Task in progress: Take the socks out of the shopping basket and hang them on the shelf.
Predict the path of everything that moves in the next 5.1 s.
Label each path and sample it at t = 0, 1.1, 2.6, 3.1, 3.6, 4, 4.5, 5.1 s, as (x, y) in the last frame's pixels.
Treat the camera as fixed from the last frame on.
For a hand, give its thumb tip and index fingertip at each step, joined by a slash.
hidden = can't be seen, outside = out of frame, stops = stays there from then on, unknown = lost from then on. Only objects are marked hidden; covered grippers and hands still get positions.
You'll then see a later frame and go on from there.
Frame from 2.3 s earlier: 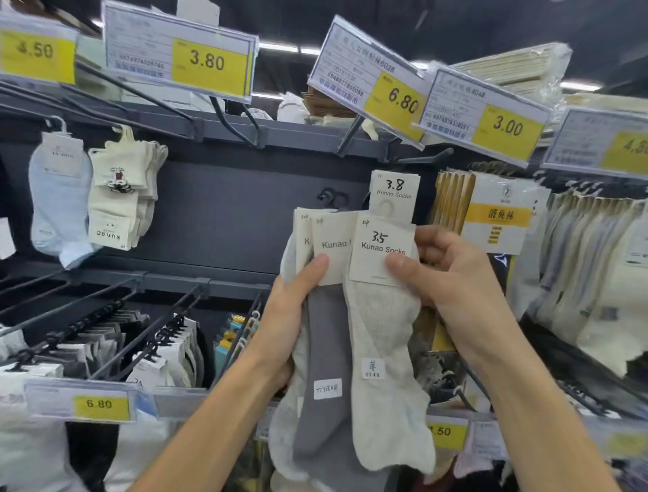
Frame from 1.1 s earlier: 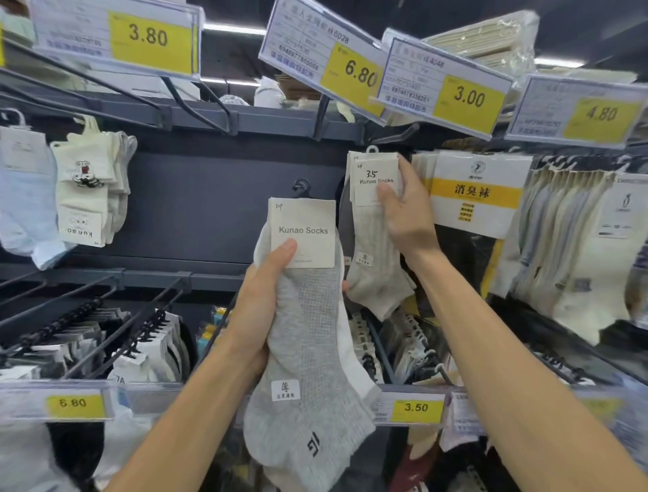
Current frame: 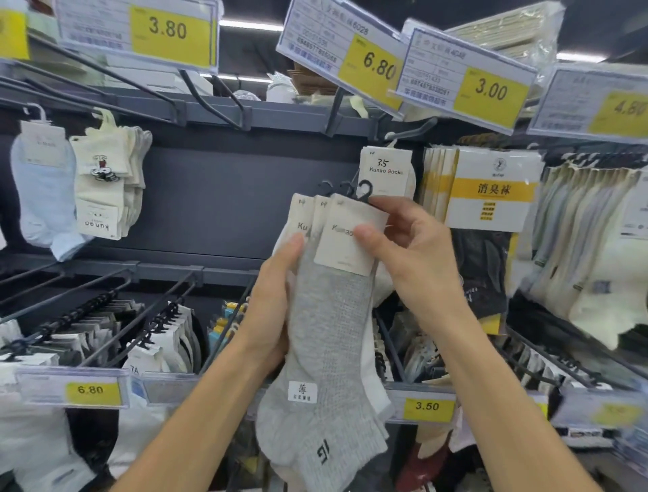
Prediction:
grey and white ankle socks bunch: (329, 345) (374, 235) hidden hidden hidden hidden hidden hidden
white Kunao socks: (292, 238) (306, 316) (382, 249) stops
left hand: (305, 233)/(342, 232) (309, 245)/(329, 239) (393, 310)/(369, 336) unknown
right hand: (354, 226)/(365, 197) (393, 168)/(410, 141) (434, 274)/(452, 232) unknown

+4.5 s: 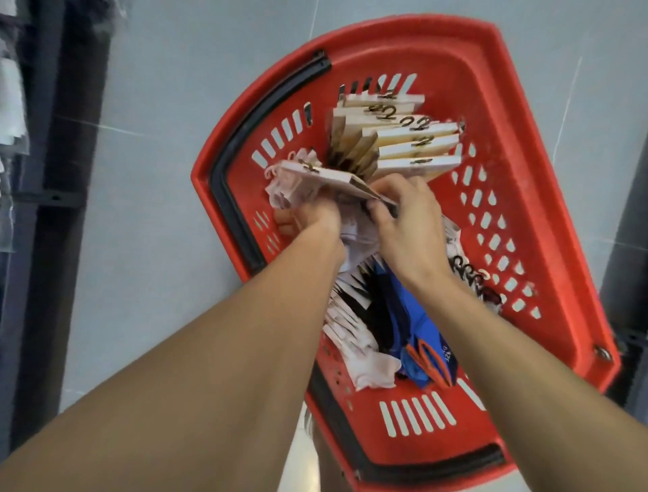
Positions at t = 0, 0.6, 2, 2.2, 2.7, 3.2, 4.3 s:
black socks in yellow and white packaging: (346, 185) (381, 175) (380, 169) (382, 172) (513, 76) hidden hidden
black socks in yellow and white packaging: (415, 164) (415, 164) (384, 146) (383, 155) (407, 117) hidden hidden
black socks in yellow and white packaging: (407, 139) (407, 139) (381, 133) (374, 139) (390, 118) hidden hidden
light blue socks bunch: (352, 228) (343, 225) (355, 227) (351, 222) (333, 214) hidden hidden
left hand: (315, 191)/(283, 212) (328, 184)/(283, 183) (336, 166)/(293, 159) (322, 172)/(281, 157) (317, 152)/(304, 132) unknown
right hand: (374, 199)/(368, 190) (414, 197)/(417, 194) (381, 190)/(418, 133) (382, 195)/(399, 134) (497, 127)/(514, 78) unknown

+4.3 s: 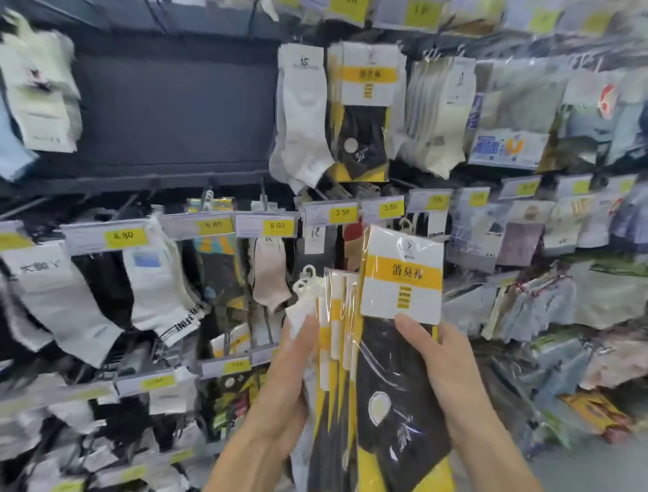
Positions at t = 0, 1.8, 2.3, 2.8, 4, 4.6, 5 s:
black socks in yellow and white packaging: (400, 355) (291, 387) (262, 408) (234, 358) (228, 348) stops
black socks in yellow and white packaging: (344, 375) (245, 465) outside (176, 487) outside (280, 454) (260, 406)
black socks in yellow and white packaging: (323, 380) hidden hidden hidden outside outside outside
left hand: (328, 317)/(342, 308) (223, 467)/(236, 463) (126, 489)/(146, 485) (151, 470)/(175, 460) (158, 469)/(165, 463) outside/(158, 491) outside
right hand: (391, 322)/(384, 301) (299, 405)/(290, 377) (273, 398)/(277, 382) (240, 359)/(252, 365) (217, 451)/(219, 428) (282, 411)/(285, 399) (263, 381)/(264, 370)

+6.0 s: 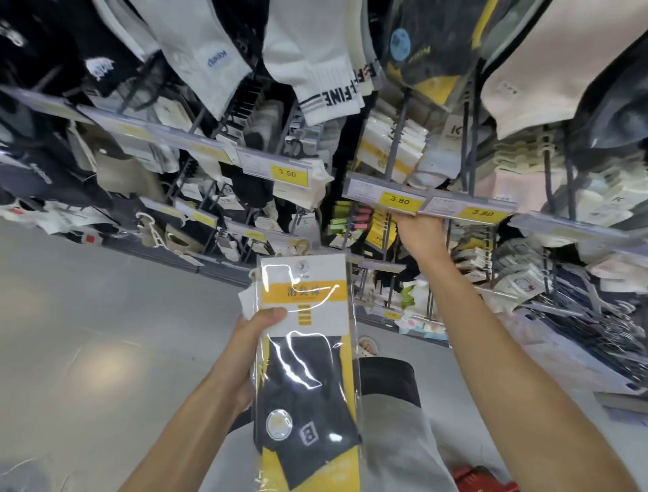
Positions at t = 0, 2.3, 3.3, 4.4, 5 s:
black socks in yellow and white packaging: (388, 162) (392, 143) (392, 143) hidden hidden
black socks in yellow and white packaging: (306, 370) (377, 183) (345, 202) hidden hidden
light blue socks bunch: hidden (276, 368) (277, 428) outside hidden
cream and blue socks bunch: hidden (308, 325) hidden outside hidden
left hand: (291, 322)/(292, 303) (275, 308)/(281, 300) (270, 394)/(288, 375) unknown
right hand: (400, 210)/(398, 211) (399, 215)/(406, 222) (265, 412)/(290, 365) unknown

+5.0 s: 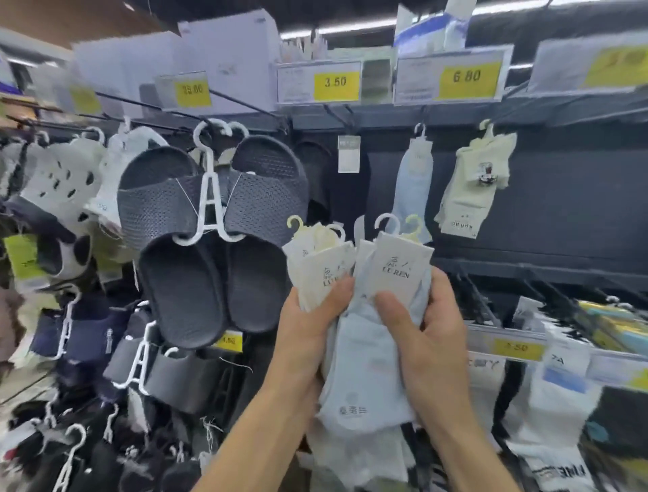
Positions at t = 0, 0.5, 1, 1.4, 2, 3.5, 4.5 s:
light blue socks bunch: (375, 340) (411, 248) (438, 179) (422, 181) (416, 164) stops
cream and blue socks bunch: (322, 284) (339, 213) (368, 260) (376, 259) (394, 254) (381, 261) (423, 188)
cream ankle socks with grey print: hidden hidden (403, 331) (405, 330) (411, 333) (411, 332) (375, 284)
pale pink Luren socks: hidden hidden hidden hidden hidden (349, 199) (339, 213)
white and grey socks bunch: (364, 451) (397, 366) (445, 253) hidden hidden hidden hidden
left hand: (354, 282)/(351, 268) (357, 205)/(363, 201) (361, 203)/(374, 208) (367, 205)/(375, 204) (375, 196)/(384, 199) (369, 210)/(375, 197) (356, 219)/(357, 201)
right hand: (378, 293)/(394, 266) (427, 212)/(439, 199) (439, 160)/(456, 130) (426, 164)/(440, 123) (387, 223)/(403, 196) (399, 221)/(405, 202) (425, 166)/(441, 130)

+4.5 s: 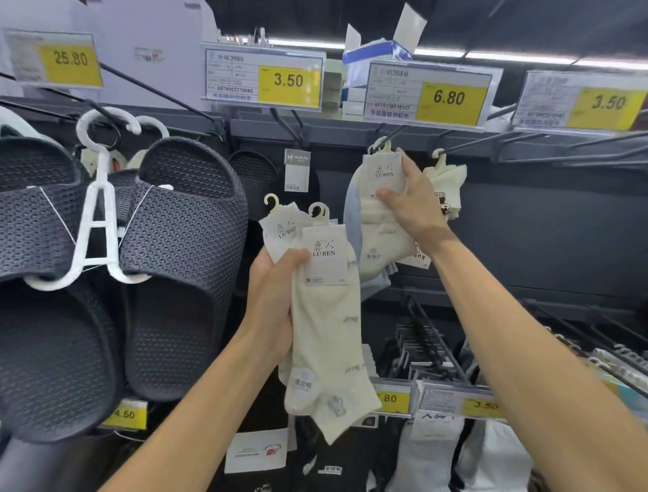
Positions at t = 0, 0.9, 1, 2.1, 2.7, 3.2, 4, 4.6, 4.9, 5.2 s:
cream and blue socks bunch: (383, 218) (371, 186) (371, 186) (371, 186) hidden hidden hidden hidden hidden hidden
cream ankle socks with grey print: (327, 330) (352, 312) (354, 310) (385, 226) (385, 283) hidden hidden hidden hidden hidden
pale pink Luren socks: (285, 243) (295, 227) (298, 225) (342, 265) (389, 211) hidden hidden hidden hidden hidden
left hand: (306, 252)/(307, 229) (320, 233)/(310, 208) (321, 231)/(314, 207) (334, 245)/(339, 229) (365, 303)/(369, 292) unknown
right hand: (381, 192)/(397, 155) (362, 245)/(362, 225) (361, 243)/(360, 223) (401, 192)/(405, 170) (405, 179)/(408, 147) unknown

